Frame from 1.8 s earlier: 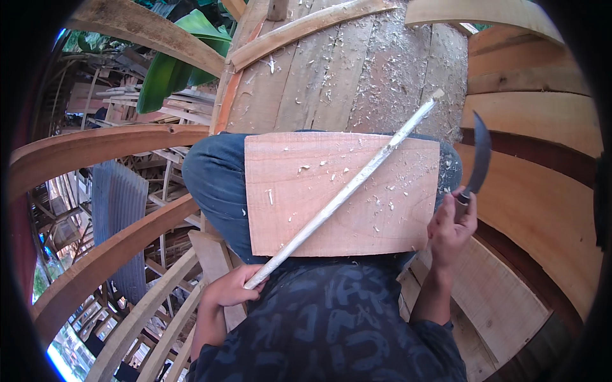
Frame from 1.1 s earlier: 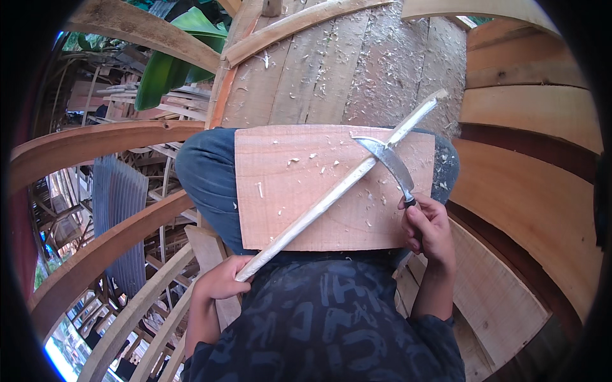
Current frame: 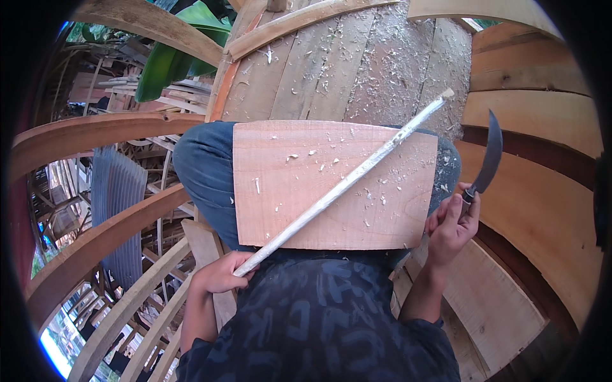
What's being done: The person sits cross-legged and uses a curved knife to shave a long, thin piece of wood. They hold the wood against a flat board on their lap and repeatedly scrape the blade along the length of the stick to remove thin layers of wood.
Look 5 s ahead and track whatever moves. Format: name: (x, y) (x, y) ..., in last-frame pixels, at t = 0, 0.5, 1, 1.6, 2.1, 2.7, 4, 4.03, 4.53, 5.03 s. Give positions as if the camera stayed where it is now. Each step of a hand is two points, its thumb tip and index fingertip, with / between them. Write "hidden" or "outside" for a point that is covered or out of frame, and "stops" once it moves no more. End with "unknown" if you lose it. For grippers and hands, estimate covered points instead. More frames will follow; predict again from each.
long pale wooden strip: (348, 180) (347, 183) (348, 180) (348, 183) (348, 183) (342, 179) (404, 68) (426, 74) (466, 94) (435, 107)
curved knife: (491, 160) (379, 179) (384, 172) (458, 148) (441, 155) (442, 166) (486, 189) (489, 188) (464, 121) (453, 128)
left hand: (247, 285)/(251, 273) (242, 285)/(246, 273) (247, 284)/(249, 272) (243, 284)/(246, 272) (242, 283)/(246, 272) (242, 281)/(252, 267) (295, 240)/(277, 197) (312, 237)/(292, 192) (391, 212)/(369, 156) (382, 203)/(382, 200)
right hand: (451, 189)/(450, 180) (399, 221)/(386, 219) (397, 219)/(385, 215) (445, 188)/(434, 182) (436, 193)/(424, 191) (427, 211)/(427, 207) (445, 199)/(447, 197) (447, 197)/(447, 194) (436, 117)/(442, 106) (433, 127)/(438, 117)

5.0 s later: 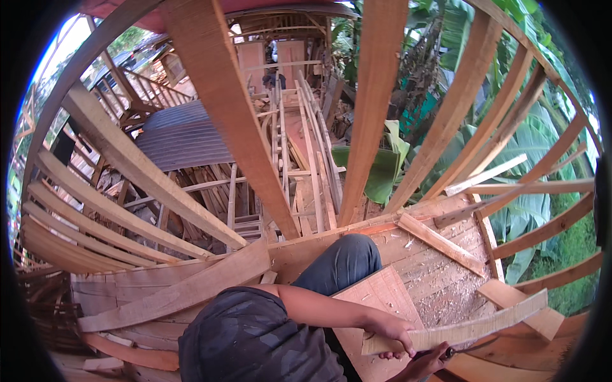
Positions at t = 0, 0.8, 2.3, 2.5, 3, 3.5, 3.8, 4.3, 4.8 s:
long pale wooden strip: (461, 332) (478, 304) (464, 321) (465, 323) (463, 331) (474, 322) (448, 358) (461, 345) (457, 332)
curved knife: (448, 352) (434, 334) (417, 337) (420, 342) (463, 372) (416, 339) (483, 364) (460, 359) (423, 353)
left hand: (414, 352)/(409, 352) (397, 342)/(401, 336) (384, 353)/(395, 344) (383, 352)/(393, 345) (372, 356)/(390, 345) (378, 347)/(407, 330) (357, 360)/(385, 348) (384, 358)/(403, 336) (385, 362)/(392, 346)
right hand: (442, 345)/(446, 344) (430, 338)/(438, 353) (411, 343)/(422, 360) (416, 345)/(431, 364) (467, 358)/(455, 368) (414, 346)/(413, 355) (466, 368)/(454, 374) (436, 350)/(443, 342) (417, 353)/(417, 360)

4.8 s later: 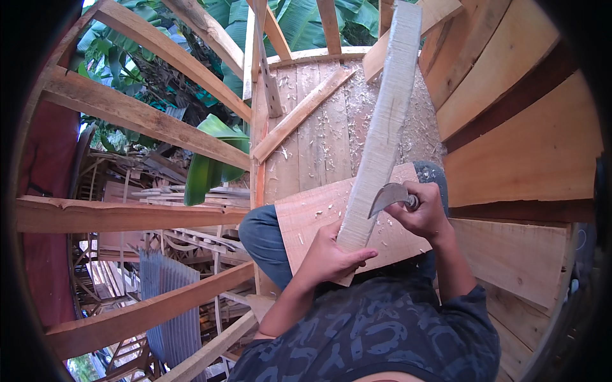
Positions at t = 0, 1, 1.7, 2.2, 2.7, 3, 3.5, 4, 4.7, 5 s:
long pale wooden strip: (383, 141) (398, 140) (393, 137) (376, 137) (388, 148) (360, 187) (370, 200) stops
curved knife: (393, 193) (384, 207) (388, 204) (380, 186) (439, 142) (358, 202) (372, 199) (358, 236) (384, 185) (381, 183)
left hand: (376, 250)/(367, 229) (371, 255)/(362, 228) (368, 255)/(356, 240) (357, 251)/(346, 240) (351, 260)/(343, 246) (339, 274)/(337, 258) (344, 288)/(340, 278) stops
right hand: (388, 203)/(401, 201) (409, 198)/(416, 203) (414, 199)/(421, 201) (406, 177)/(411, 180) (435, 159)/(442, 169) (381, 225)/(389, 222) (393, 217)/(405, 217) (387, 234)/(398, 230) (396, 210)/(408, 209) (395, 207)/(406, 208)

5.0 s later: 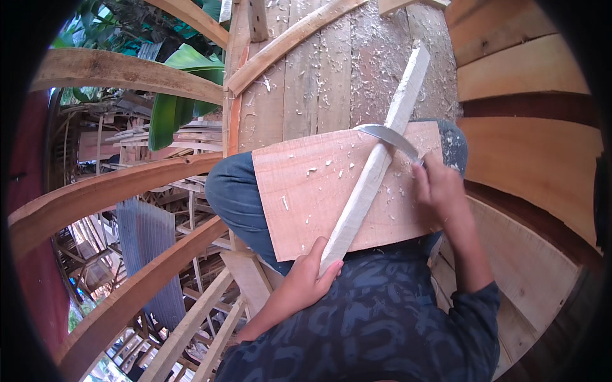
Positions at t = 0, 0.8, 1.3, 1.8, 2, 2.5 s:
curved knife: (395, 138) (395, 136) (397, 137) (394, 146) (370, 181) (376, 165)
right hand: (410, 173)/(421, 176) (411, 168)/(424, 172) (415, 167)/(428, 171) (416, 173)/(430, 178) (407, 183)/(421, 187) (402, 184)/(418, 188)

